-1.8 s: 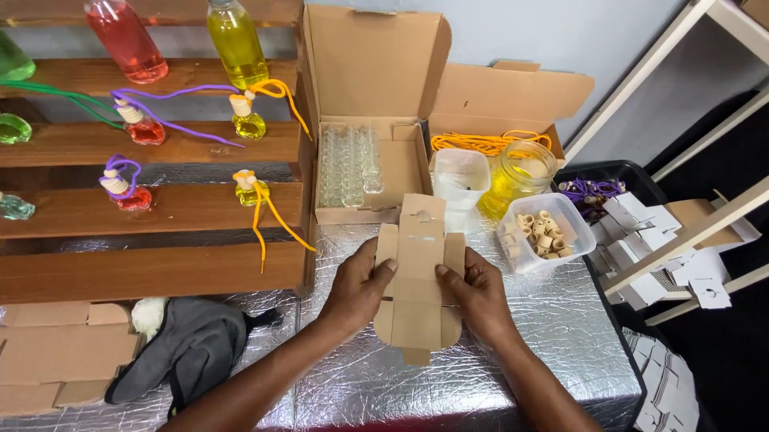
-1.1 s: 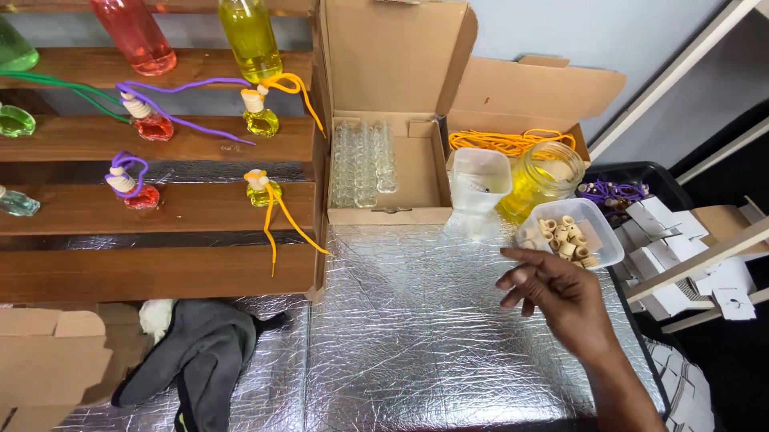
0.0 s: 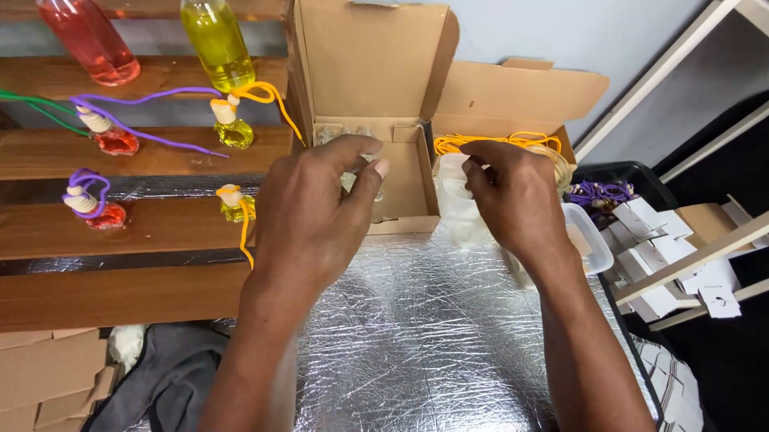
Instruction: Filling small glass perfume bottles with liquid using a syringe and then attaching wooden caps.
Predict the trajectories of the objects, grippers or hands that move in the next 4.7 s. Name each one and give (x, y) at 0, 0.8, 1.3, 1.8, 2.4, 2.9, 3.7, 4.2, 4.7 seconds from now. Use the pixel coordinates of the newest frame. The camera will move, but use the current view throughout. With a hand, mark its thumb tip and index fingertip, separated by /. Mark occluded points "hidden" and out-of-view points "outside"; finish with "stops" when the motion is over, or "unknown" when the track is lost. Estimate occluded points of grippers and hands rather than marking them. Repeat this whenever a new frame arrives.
grey and green cleaning cloth: (174, 374) (174, 375) (193, 389) (370, 353) (347, 356) (356, 299) (396, 329) (403, 342) (401, 335)
small clear glass perfume bottle: hidden hidden (423, 188) (401, 245) (347, 250) (363, 271) (384, 299) (387, 298) (391, 296)
left hand: (378, 172)/(378, 154) (240, 428)/(204, 395) (234, 397)/(236, 394) (380, 283)/(373, 242) (341, 256)/(348, 232) (377, 311)/(367, 286) (387, 295)/(387, 304) (386, 286)/(397, 303) (385, 290)/(398, 307)
right hand: (471, 172)/(462, 155) (378, 199)/(384, 195) (423, 199)/(434, 190) (411, 254)/(408, 233) (363, 326)/(361, 313) (378, 291)/(373, 260) (388, 265)/(414, 293) (385, 268)/(403, 292) (400, 259)/(413, 286)

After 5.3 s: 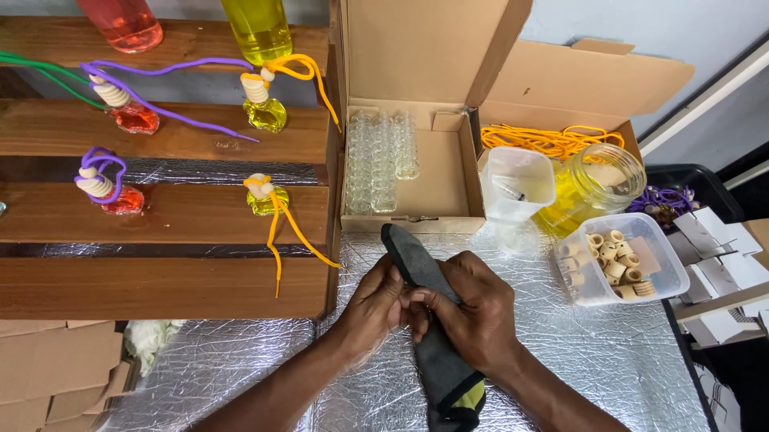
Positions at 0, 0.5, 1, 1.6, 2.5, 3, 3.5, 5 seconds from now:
grey and green cleaning cloth: (440, 342) (436, 350) (439, 345) (431, 356) (440, 359) (437, 362) (448, 351) (445, 303)
left hand: (400, 272)/(421, 268) (395, 270)/(409, 286) (388, 256)/(425, 283) (360, 246)/(405, 258) (399, 270)/(405, 233) (392, 263)/(426, 260) (400, 265)/(424, 261) (400, 271)/(419, 279)
right hand: (418, 287)/(421, 279) (408, 303)/(415, 279) (430, 270)/(432, 250) (394, 336)/(390, 292) (401, 300)/(409, 277) (404, 300)/(404, 257) (452, 267)/(451, 243) (468, 269)/(465, 239)

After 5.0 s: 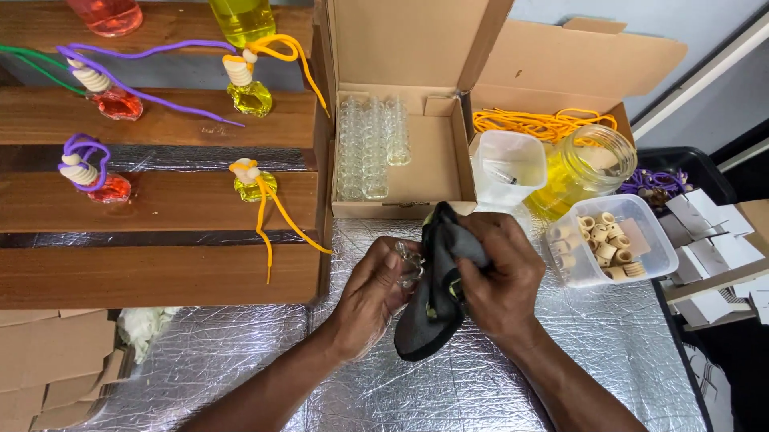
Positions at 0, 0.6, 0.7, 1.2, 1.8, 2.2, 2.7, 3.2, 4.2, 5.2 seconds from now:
grey and green cleaning cloth: (437, 286) (414, 282) (411, 283) (410, 301) (413, 308) (366, 334) (209, 343) (216, 337) stops
small clear glass perfume bottle: (408, 262) (389, 238) (395, 241) (409, 256) (402, 256) (345, 282) (478, 266) (412, 239) (412, 250) hidden
plastic syringe: (503, 175) (503, 175) (503, 175) (503, 175) (503, 175) (503, 175) (503, 175) hidden hidden (659, 126)
left hand: (391, 254)/(411, 262) (386, 244)/(407, 227) (393, 249)/(405, 206) (408, 270)/(418, 233) (395, 259)/(411, 231) (332, 299)/(361, 248) (476, 271)/(492, 243) (419, 249)/(424, 226) (412, 259)/(424, 240) (506, 317)/(506, 278)
right hand: (459, 250)/(456, 221) (425, 255)/(430, 232) (418, 261)/(419, 229) (414, 278)/(424, 264) (413, 279)/(421, 283) (365, 326)/(372, 308) (251, 415)/(233, 384) (529, 203)/(511, 188) (515, 160)/(504, 143) (654, 129)/(670, 104)

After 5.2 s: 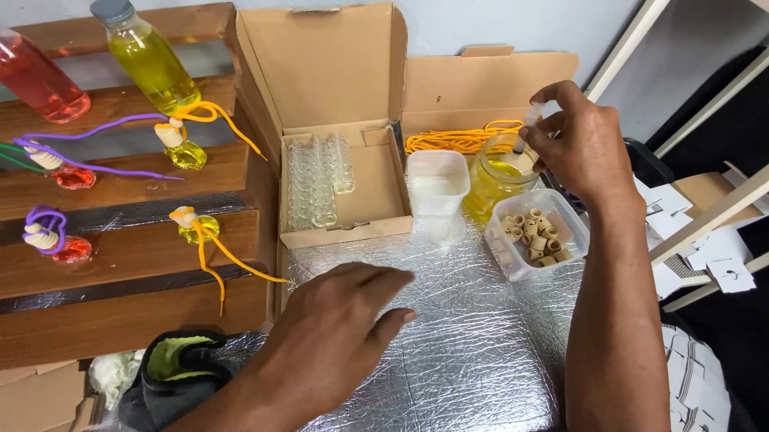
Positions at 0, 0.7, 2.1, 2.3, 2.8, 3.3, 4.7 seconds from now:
left hand: (411, 310)/(411, 277) (515, 159)/(507, 148) (501, 148)/(509, 151) (501, 147)/(511, 151) (505, 145)/(516, 147) stops
right hand: (526, 132)/(534, 110) (523, 143)/(528, 133) (521, 154)/(523, 161) (527, 155)/(528, 160) (524, 151)/(526, 156) (527, 147)/(526, 152) (521, 140)/(531, 146)

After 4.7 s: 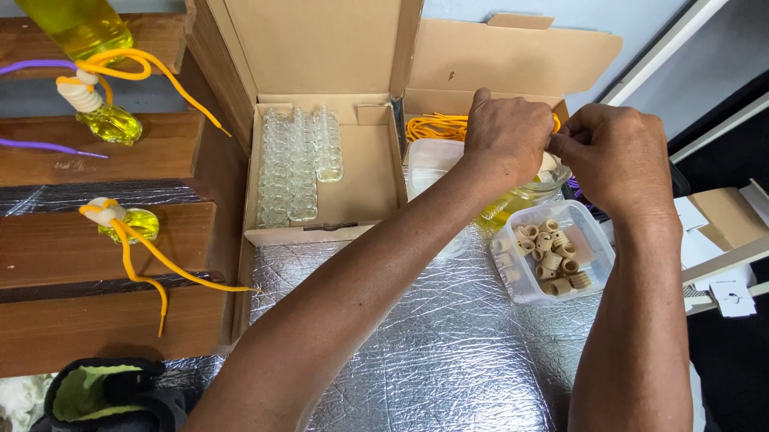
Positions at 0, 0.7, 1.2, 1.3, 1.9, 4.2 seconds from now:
left hand: (531, 139)/(536, 146) (541, 117)/(533, 124) (561, 155)/(553, 146) (561, 157)/(555, 142) (544, 173)/(529, 161) unknown
right hand: (551, 138)/(563, 148) (588, 110)/(606, 127) (593, 105)/(612, 130) (586, 106)/(607, 131) (545, 142)/(566, 153) (567, 100)/(574, 107)

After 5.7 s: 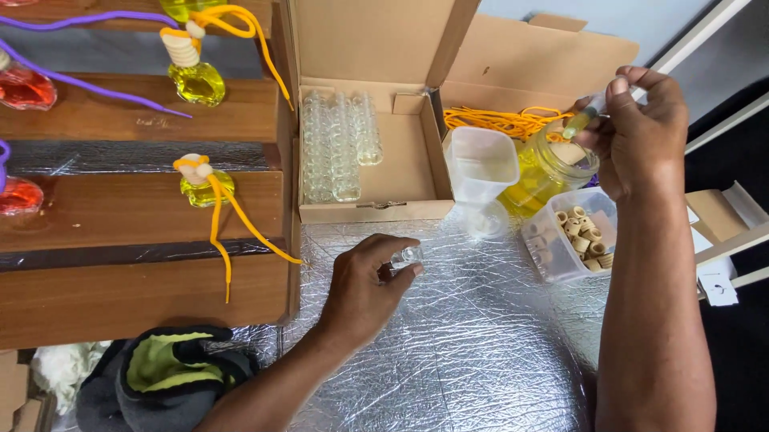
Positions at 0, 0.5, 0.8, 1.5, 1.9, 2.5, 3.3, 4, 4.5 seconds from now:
small clear glass perfume bottle: (406, 257) (414, 261) (418, 267) stops
plastic syringe: (595, 110) (500, 156) (487, 198) (462, 209) (459, 210) (455, 213) stops
left hand: (421, 270)/(419, 243) (429, 278)/(421, 252) (432, 280)/(424, 254) (435, 281)/(424, 264) (434, 282)/(426, 263) (434, 282)/(424, 266) (434, 281)/(421, 262) stops
right hand: (617, 82)/(623, 76) (493, 163)/(539, 103) (477, 207)/(536, 154) (450, 224)/(499, 167) (443, 228)/(493, 169) (440, 233)/(486, 171) (439, 236)/(482, 172) stops

